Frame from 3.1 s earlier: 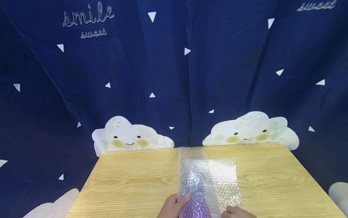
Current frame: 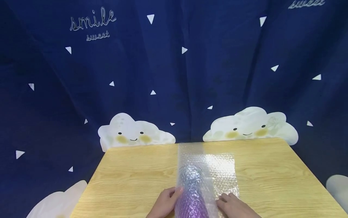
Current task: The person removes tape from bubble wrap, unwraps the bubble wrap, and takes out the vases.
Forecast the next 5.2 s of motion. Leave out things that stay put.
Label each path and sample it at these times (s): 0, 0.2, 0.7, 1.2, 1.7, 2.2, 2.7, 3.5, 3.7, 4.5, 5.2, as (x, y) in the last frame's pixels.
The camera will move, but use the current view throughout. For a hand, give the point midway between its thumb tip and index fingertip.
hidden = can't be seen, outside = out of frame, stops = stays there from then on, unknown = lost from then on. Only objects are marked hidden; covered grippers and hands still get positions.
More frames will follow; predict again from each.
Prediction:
left hand: (184, 190) (182, 191) (179, 190) (184, 199) (200, 211) outside outside outside outside outside outside

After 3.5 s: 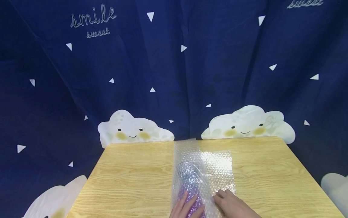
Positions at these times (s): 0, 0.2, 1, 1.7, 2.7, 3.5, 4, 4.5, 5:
clear bubble wrap sheet: (202, 180) (202, 180) (201, 180) (200, 181) (199, 182) (198, 182) (197, 182) stops
left hand: outside (207, 217) (206, 215) (199, 213) (190, 211) (185, 208) (181, 209) (177, 208) (174, 207)

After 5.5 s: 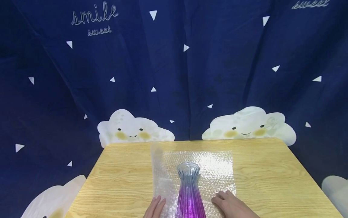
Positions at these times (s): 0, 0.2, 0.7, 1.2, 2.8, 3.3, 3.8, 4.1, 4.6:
clear bubble wrap sheet: (194, 182) (193, 182) (193, 182) (192, 182) (189, 183) (187, 183) stops
left hand: (171, 208) (170, 208) (166, 208) (162, 206) (152, 211) (149, 212) unknown

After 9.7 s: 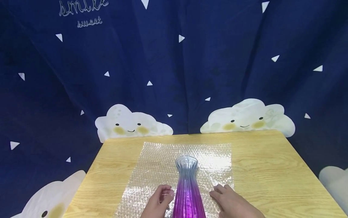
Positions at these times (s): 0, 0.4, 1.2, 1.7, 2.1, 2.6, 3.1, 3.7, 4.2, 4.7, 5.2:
left hand: (174, 190) (178, 188) (182, 181) (183, 177) (185, 177) (187, 177) (188, 175) (191, 176) (189, 175) stops

